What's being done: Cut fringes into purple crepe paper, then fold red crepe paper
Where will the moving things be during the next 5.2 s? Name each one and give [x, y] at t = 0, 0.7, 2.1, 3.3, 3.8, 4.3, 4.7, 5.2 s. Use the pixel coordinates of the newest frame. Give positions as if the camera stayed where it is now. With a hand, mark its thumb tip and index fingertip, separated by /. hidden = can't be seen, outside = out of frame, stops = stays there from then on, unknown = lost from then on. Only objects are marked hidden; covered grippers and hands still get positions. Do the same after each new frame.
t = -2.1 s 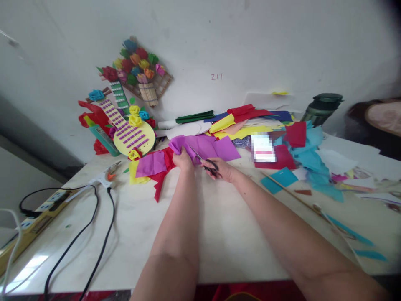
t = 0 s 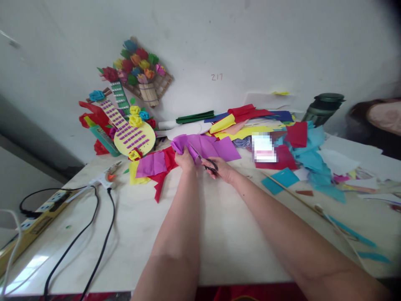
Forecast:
left hand: [185, 146]/[183, 148] [186, 145]/[185, 147] [188, 146]/[186, 146] [193, 145]/[192, 146] stops

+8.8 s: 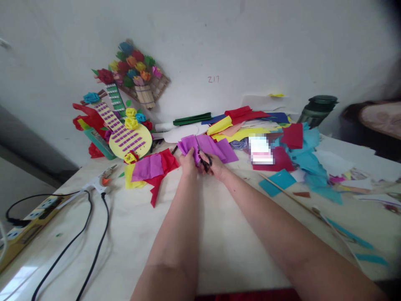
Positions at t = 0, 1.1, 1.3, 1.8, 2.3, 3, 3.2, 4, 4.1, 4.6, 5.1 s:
right hand: [200, 152]/[200, 161] [199, 151]/[202, 159] [197, 153]/[201, 154] [201, 150]/[200, 150] [204, 149]/[200, 156] [201, 154]/[203, 157] [199, 156]/[202, 157] [200, 158]/[204, 151] stops

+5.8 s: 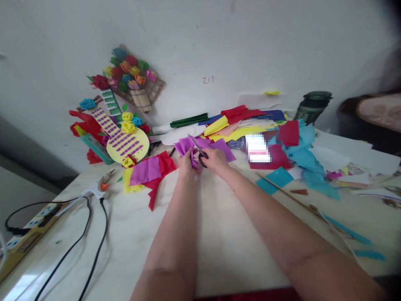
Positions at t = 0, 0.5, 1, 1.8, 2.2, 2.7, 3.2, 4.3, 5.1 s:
black-handled scissors: [200, 153] [199, 152] [200, 151] [201, 151] [201, 150] [202, 150] [204, 149] [209, 170] [209, 170]
purple crepe paper sheet: [188, 147] [188, 148] [189, 147] [190, 148] [190, 148] [190, 148] [193, 150] [195, 148] [200, 149]
right hand: [200, 157]/[200, 152] [199, 156]/[201, 151] [199, 155]/[202, 149] [199, 155]/[202, 151] [199, 153]/[203, 149] [199, 153]/[201, 150] [201, 149]/[203, 148] [201, 146]/[204, 155] [213, 144]/[214, 150]

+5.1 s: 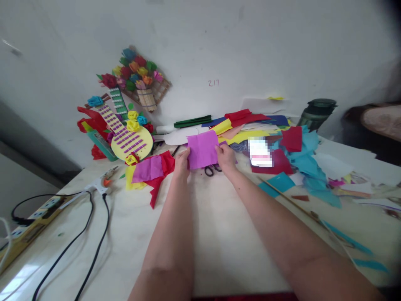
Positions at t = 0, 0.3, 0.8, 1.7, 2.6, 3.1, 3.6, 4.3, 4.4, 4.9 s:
left hand: [191, 148]/[191, 151] [194, 150]/[192, 150] [193, 150]/[190, 146] [204, 152]/[197, 158] [197, 146]/[190, 154] [199, 144]/[195, 151] [192, 148]/[187, 153] [199, 150]/[200, 153] [200, 151]/[201, 154] [197, 151]/[196, 153]

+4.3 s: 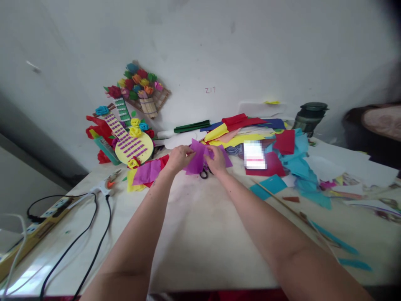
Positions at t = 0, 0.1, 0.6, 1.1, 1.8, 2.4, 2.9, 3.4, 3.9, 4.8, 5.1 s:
black-handled scissors: [204, 174] [204, 174] [204, 174] [204, 174] [204, 174] [204, 174] [204, 174] [204, 174] [204, 174] [200, 164] [209, 154]
purple crepe paper sheet: [199, 157] [199, 157] [196, 160] [207, 160] [209, 158] [219, 149] [214, 154] [202, 157] [196, 158] [190, 155] [189, 154]
small purple crepe paper square: hidden hidden hidden [152, 154] [142, 169] [148, 167] stops
left hand: [194, 154]/[196, 157] [195, 155]/[196, 157] [191, 155]/[191, 157] [146, 155]/[145, 152] [166, 156]/[165, 156] [198, 166]/[194, 168] [199, 166]/[196, 167] [181, 152]/[191, 155] [185, 159]/[182, 151] [183, 160]/[178, 150] [182, 160]/[177, 150]
right hand: [205, 154]/[205, 148] [206, 154]/[206, 145] [203, 152]/[203, 154] [216, 153]/[214, 158] [222, 147]/[222, 150] [232, 142]/[233, 141] [226, 145]/[228, 144] [215, 148]/[218, 150] [212, 149]/[208, 154] [207, 167]/[205, 161] [214, 158]/[213, 153]

